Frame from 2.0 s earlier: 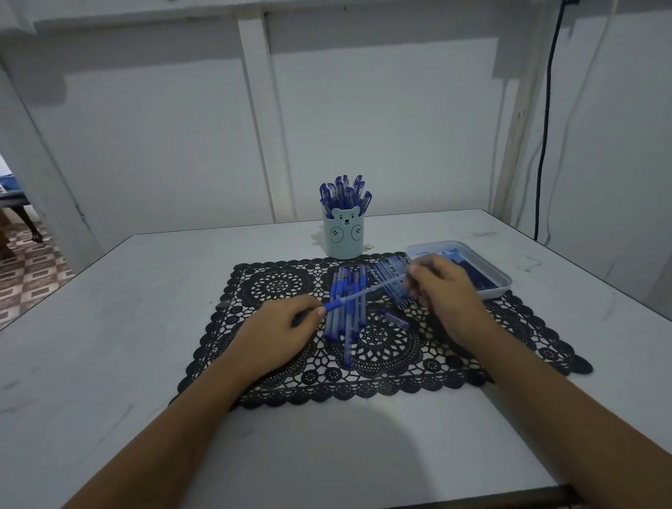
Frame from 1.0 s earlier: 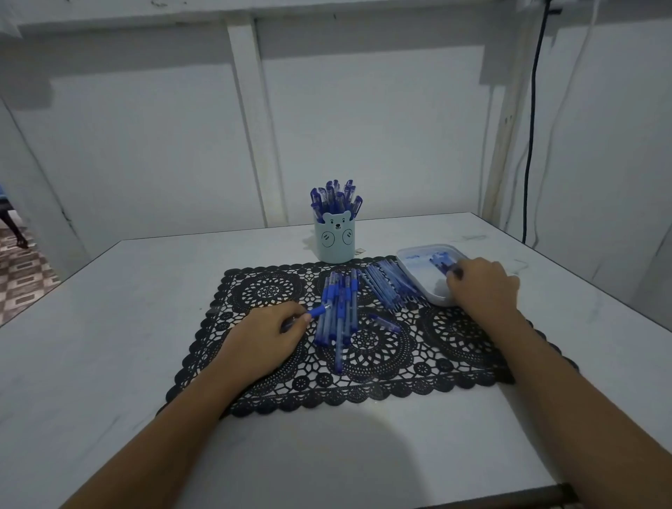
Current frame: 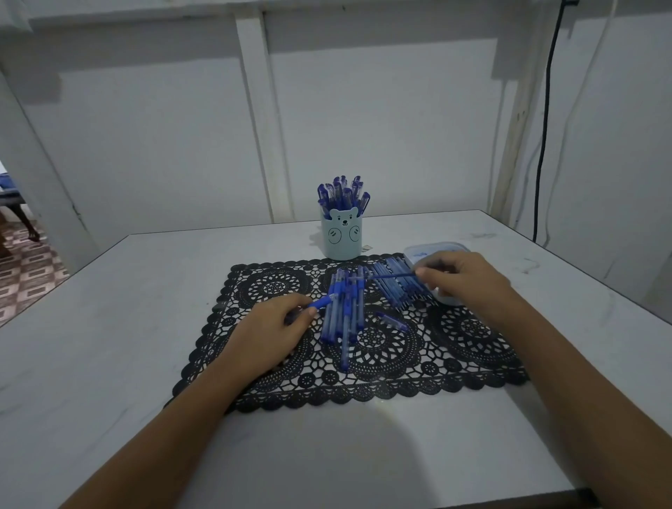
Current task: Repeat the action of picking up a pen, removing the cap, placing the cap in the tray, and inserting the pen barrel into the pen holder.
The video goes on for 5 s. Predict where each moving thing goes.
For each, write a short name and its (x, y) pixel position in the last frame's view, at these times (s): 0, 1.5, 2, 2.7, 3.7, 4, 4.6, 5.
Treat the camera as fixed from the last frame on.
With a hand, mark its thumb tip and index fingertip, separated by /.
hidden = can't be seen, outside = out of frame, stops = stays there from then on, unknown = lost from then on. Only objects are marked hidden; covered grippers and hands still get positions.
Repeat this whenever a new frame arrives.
blue pen with rubber grip: (311, 306) (324, 319) (323, 316) (320, 315) (330, 321) (331, 322) (333, 317) (324, 312)
dark blue ink refill: (397, 275) (364, 308) (355, 306) (355, 306) hidden hidden hidden hidden
left hand: (312, 304)/(317, 301) (331, 321)/(337, 314) (330, 316)/(337, 309) (328, 316)/(335, 310) (338, 322)/(343, 315) (340, 322)/(346, 318) (340, 317)/(344, 310) (331, 314)/(341, 297)
right hand: (414, 270)/(410, 274) (384, 302)/(380, 303) (383, 289)/(362, 280) (377, 298)/(375, 293) (363, 312)/(366, 314) (362, 314)/(364, 317) (362, 308)/(368, 321) (379, 323)/(389, 314)

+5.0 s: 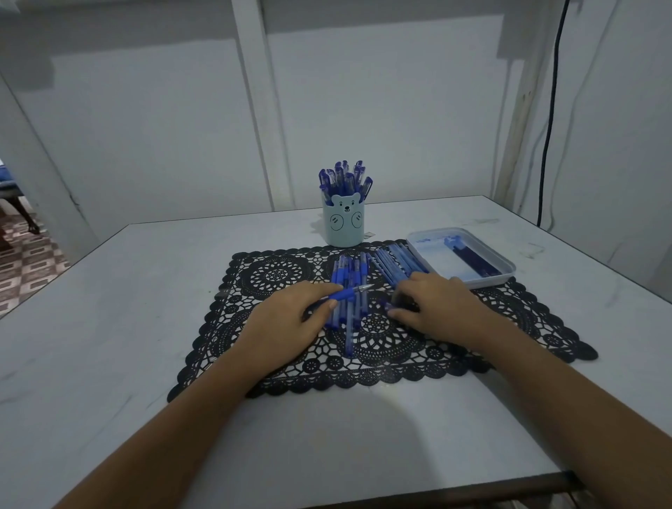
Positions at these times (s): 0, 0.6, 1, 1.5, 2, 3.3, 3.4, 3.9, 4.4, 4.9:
blue pen with rubber grip: (328, 298) (324, 300) (327, 300) (334, 312) (303, 280) (306, 140) (315, 151) (328, 198) stops
clear blue pen cap: (394, 307) (377, 292) (375, 294) (365, 305) (332, 261) (292, 109) (304, 122) (322, 178) stops
left hand: (335, 299)/(345, 283) (328, 303)/(337, 290) (336, 305)/(342, 296) (342, 306)/(341, 323) (318, 276)/(323, 265) (295, 130)/(286, 94) (306, 141)/(301, 109) (321, 147)/(317, 144) (349, 273)/(328, 278) (342, 272)/(334, 277)
right hand: (383, 309)/(392, 299) (374, 288)/(364, 290) (372, 290)/(363, 291) (357, 306)/(358, 307) (377, 284)/(375, 259) (386, 288)/(373, 270) (386, 287)/(374, 270) (383, 288)/(376, 270) (389, 293)/(385, 287) (391, 290)/(393, 290)

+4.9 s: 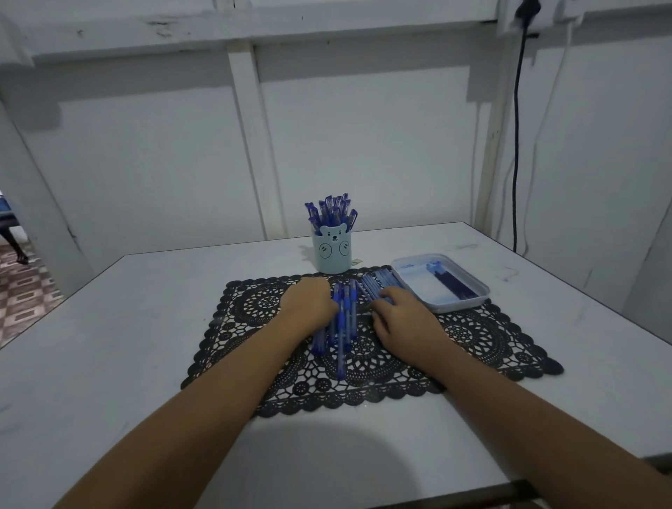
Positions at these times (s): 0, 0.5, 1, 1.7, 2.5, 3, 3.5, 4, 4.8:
clear blue pen cap: hidden hidden (358, 324) (374, 316) hidden hidden hidden hidden hidden
left hand: (330, 298)/(323, 303) (338, 309)/(342, 306) (337, 326)/(337, 324) (330, 326)/(329, 324) (338, 324)/(346, 321) (342, 326)/(345, 320) (339, 328)/(346, 328) (338, 326)/(343, 323) (326, 316)/(330, 315)
right hand: (376, 315)/(378, 314) (358, 315)/(353, 281) (359, 335)/(352, 327) (365, 311)/(363, 307) (362, 307)/(371, 326) (362, 306)/(374, 338) (363, 310)/(371, 332) (356, 317)/(356, 313) (372, 321)/(369, 317)

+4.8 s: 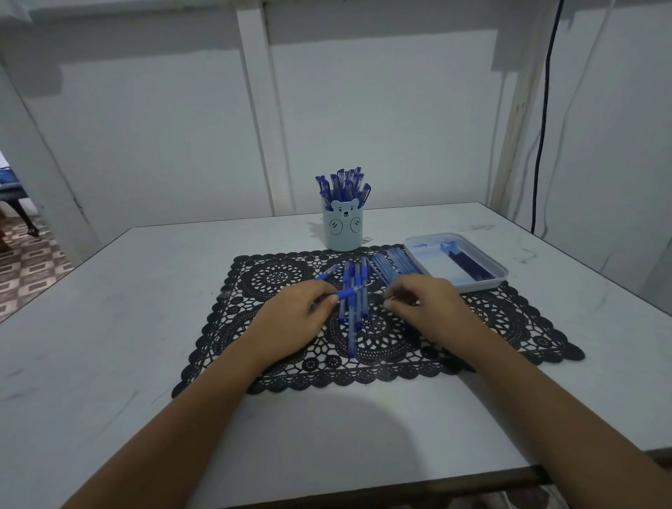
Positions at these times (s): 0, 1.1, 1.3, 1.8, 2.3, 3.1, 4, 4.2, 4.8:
blue pen with rubber grip: (330, 298) (327, 296) (318, 289) (321, 295) (324, 296) (324, 292) (319, 296) stops
empty clear pen refill: hidden (386, 274) (417, 239) (401, 267) hidden hidden hidden hidden hidden
dark blue ink refill: hidden hidden hidden hidden (456, 256) (448, 245) (395, 273) stops
left hand: (337, 292)/(341, 291) (334, 291)/(339, 288) (323, 285)/(326, 283) (326, 290)/(330, 285) (328, 291)/(332, 288) (329, 290)/(335, 282) (338, 289)/(348, 277) (339, 292)/(348, 280) (340, 290)/(350, 283)
right hand: (384, 300)/(381, 295) (412, 263)/(407, 263) (451, 239)/(449, 237) (406, 271)/(408, 269) (457, 251)/(473, 257) (462, 252)/(467, 255) (421, 246)/(409, 261) (418, 246)/(405, 261) (416, 249)/(404, 261)

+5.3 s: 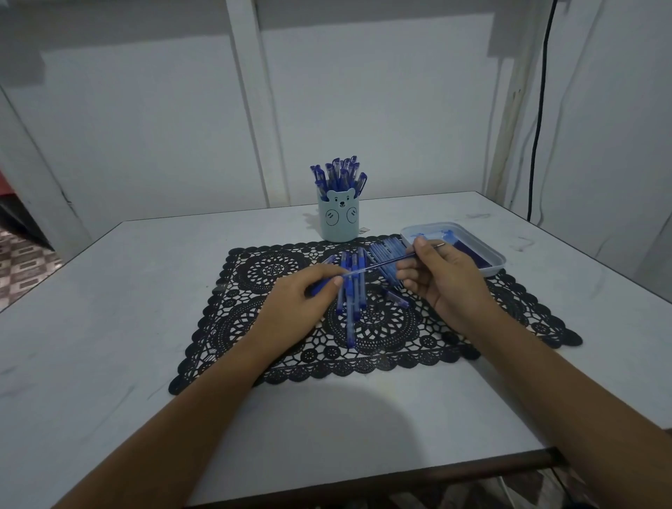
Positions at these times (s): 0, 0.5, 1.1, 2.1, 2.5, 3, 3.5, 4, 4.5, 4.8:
blue pen with rubber grip: (316, 288) (331, 294) (328, 296) (345, 306) (345, 305) (343, 305) (335, 295) (332, 290) (332, 294) (340, 299)
clear blue pen cap: (397, 299) hidden hidden hidden hidden hidden (394, 295) (384, 285) (380, 284) (374, 291)
dark blue ink refill: (391, 260) (362, 282) (359, 282) hidden hidden hidden hidden hidden hidden hidden
left hand: (339, 278)/(353, 273) (353, 288)/(364, 277) (348, 291)/(353, 290) (361, 302)/(362, 302) (361, 302)/(362, 303) (362, 302)/(361, 304) (352, 292)/(356, 281) (343, 286)/(350, 276) (350, 291)/(350, 284) (356, 294)/(357, 295)
right hand: (416, 237)/(405, 249) (377, 265)/(357, 272) (381, 278)/(371, 272) (363, 278)/(378, 309) (362, 280)/(373, 305) (362, 287)/(377, 310) (391, 261)/(401, 275) (379, 281)/(371, 280) (380, 272)/(375, 284) (367, 286)/(363, 292)

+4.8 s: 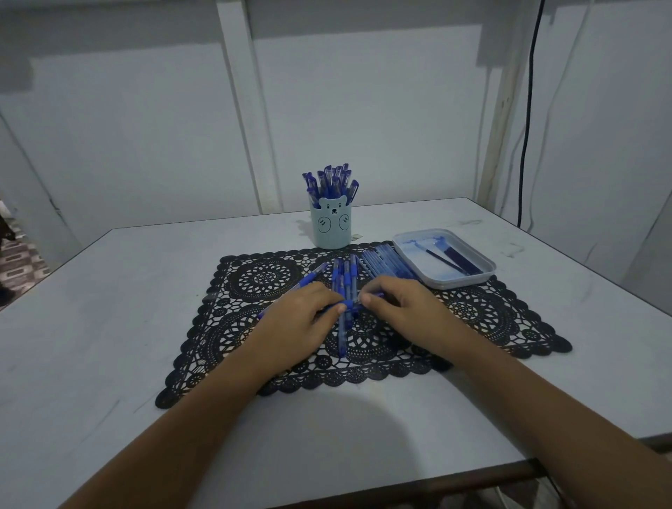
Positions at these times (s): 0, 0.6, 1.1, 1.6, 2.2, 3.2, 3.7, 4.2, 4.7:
blue pen with rubber grip: (332, 307) (334, 308) (294, 144) (321, 167) (323, 196) hidden hidden hidden hidden
blue pen with rubber grip: (295, 288) (295, 288) (295, 288) (295, 288) (295, 288) (320, 290) (325, 289) (313, 286) (321, 285)
clear blue pen cap: (365, 299) (365, 292) (285, 102) (318, 135) (321, 176) hidden hidden hidden hidden
left hand: (347, 302)/(348, 304) (346, 303)/(355, 292) (292, 120)/(286, 113) (316, 147)/(311, 123) (304, 157)/(306, 155) (326, 302)/(326, 304) (329, 306)/(331, 308) (316, 297)/(317, 300) (323, 298)/(328, 310)
right hand: (358, 294)/(355, 301) (358, 289)/(354, 282) (374, 294)/(373, 272) (374, 293)/(370, 270) (373, 294)/(370, 270) (348, 309)/(344, 301) (348, 311)/(346, 304) (364, 283)/(358, 286) (353, 294)/(355, 295)

